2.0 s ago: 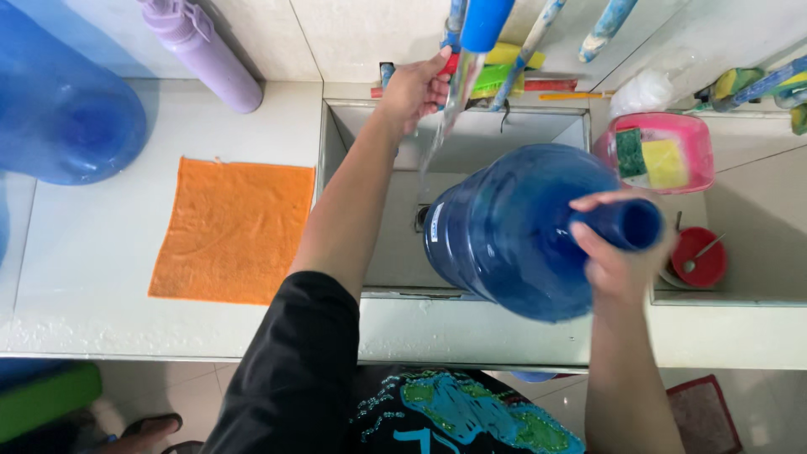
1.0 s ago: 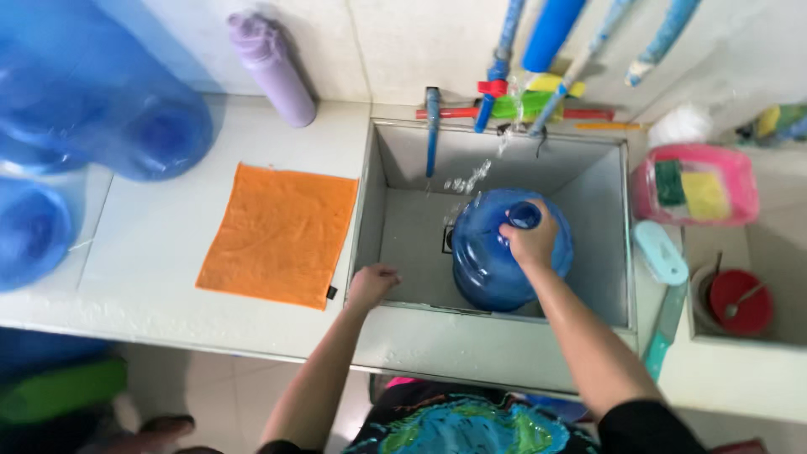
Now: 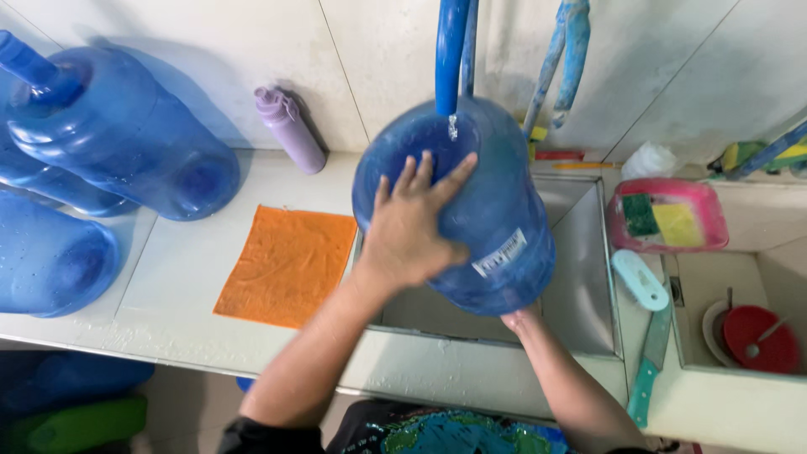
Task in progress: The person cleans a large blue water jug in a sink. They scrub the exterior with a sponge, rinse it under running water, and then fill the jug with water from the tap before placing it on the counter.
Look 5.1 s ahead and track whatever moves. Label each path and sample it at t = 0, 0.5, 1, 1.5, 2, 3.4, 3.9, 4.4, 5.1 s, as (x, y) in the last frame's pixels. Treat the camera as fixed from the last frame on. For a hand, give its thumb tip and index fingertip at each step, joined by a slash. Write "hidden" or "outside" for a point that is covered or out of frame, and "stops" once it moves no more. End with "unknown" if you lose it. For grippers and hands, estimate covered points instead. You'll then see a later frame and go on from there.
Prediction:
large blue water jug: (456, 208) (481, 232) (542, 207) (531, 212) (548, 221) (548, 222) (544, 236) (539, 288) (511, 323)
left hand: (470, 264)/(480, 156) (499, 300)/(506, 194) (620, 353)/(635, 230) (625, 330)/(616, 231) (607, 304)/(584, 238) (588, 307)/(580, 248) (563, 313)/(560, 261) (421, 287)/(431, 246) (448, 139)/(458, 159)
right hand: (496, 264)/(483, 247) (518, 282)/(502, 269) (503, 286)/(484, 278) (516, 273)/(483, 269) (510, 276)/(484, 267) (522, 274)/(499, 262) (530, 273)/(515, 259) (647, 310)/(648, 295) (658, 408)/(664, 405)

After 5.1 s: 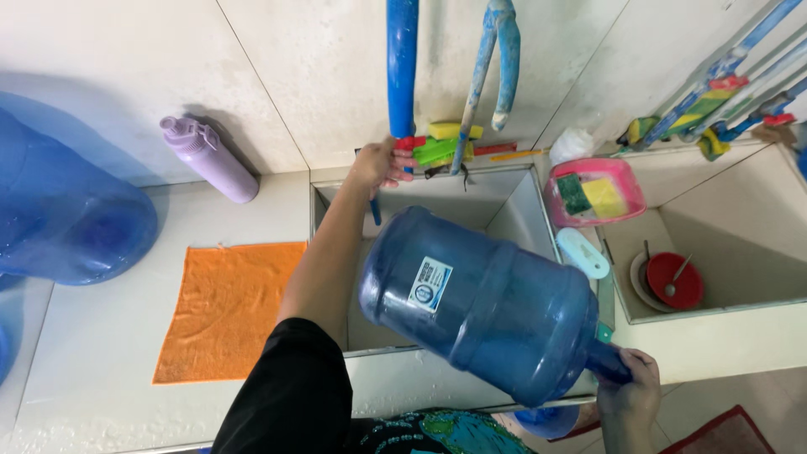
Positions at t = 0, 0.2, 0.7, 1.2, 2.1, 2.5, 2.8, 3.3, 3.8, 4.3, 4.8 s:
large blue water jug: (485, 306) (491, 303) (515, 283) (517, 280) (489, 272) (467, 269) (487, 265) (560, 283) (540, 295) (491, 256) (476, 217)
left hand: (393, 136)/(407, 155) (396, 136)/(412, 152) (413, 130)/(411, 159) (404, 129)/(422, 148) (376, 231)/(388, 221) (354, 220)/(369, 199) (375, 213)/(386, 190) (390, 188)/(417, 191) (425, 138)/(421, 155) (341, 250)/(354, 212) (435, 254)/(433, 232)
right hand: (630, 355)/(634, 351) (637, 356)/(638, 350) (643, 361)/(639, 357) (643, 356)/(636, 353) (601, 343)/(589, 330) (555, 328)/(547, 304) (588, 321)/(580, 302) (740, 348)/(735, 343) (703, 305)/(704, 293) (572, 292)/(565, 275) (488, 264)/(464, 264)

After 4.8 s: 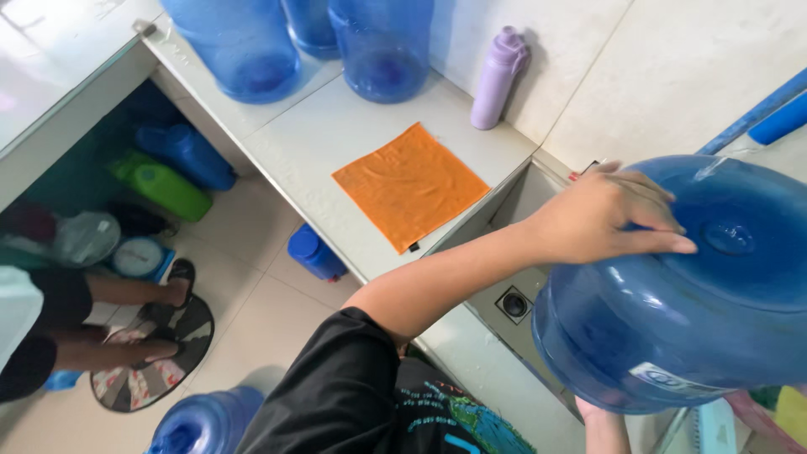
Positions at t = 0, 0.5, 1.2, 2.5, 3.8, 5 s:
large blue water jug: (681, 284) (656, 290) (685, 280) (459, 236) (274, 30) (231, 13)
left hand: (682, 254)/(679, 243) (727, 335)/(743, 292) (726, 348)/(751, 302) (356, 231)/(354, 191) (317, 112)/(305, 100) (326, 138)/(302, 124)
right hand: (617, 339)/(592, 320) (608, 311)/(583, 295) (627, 330)/(579, 303) (603, 296)/(631, 296) (423, 131)/(441, 96) (525, 274)/(540, 274)

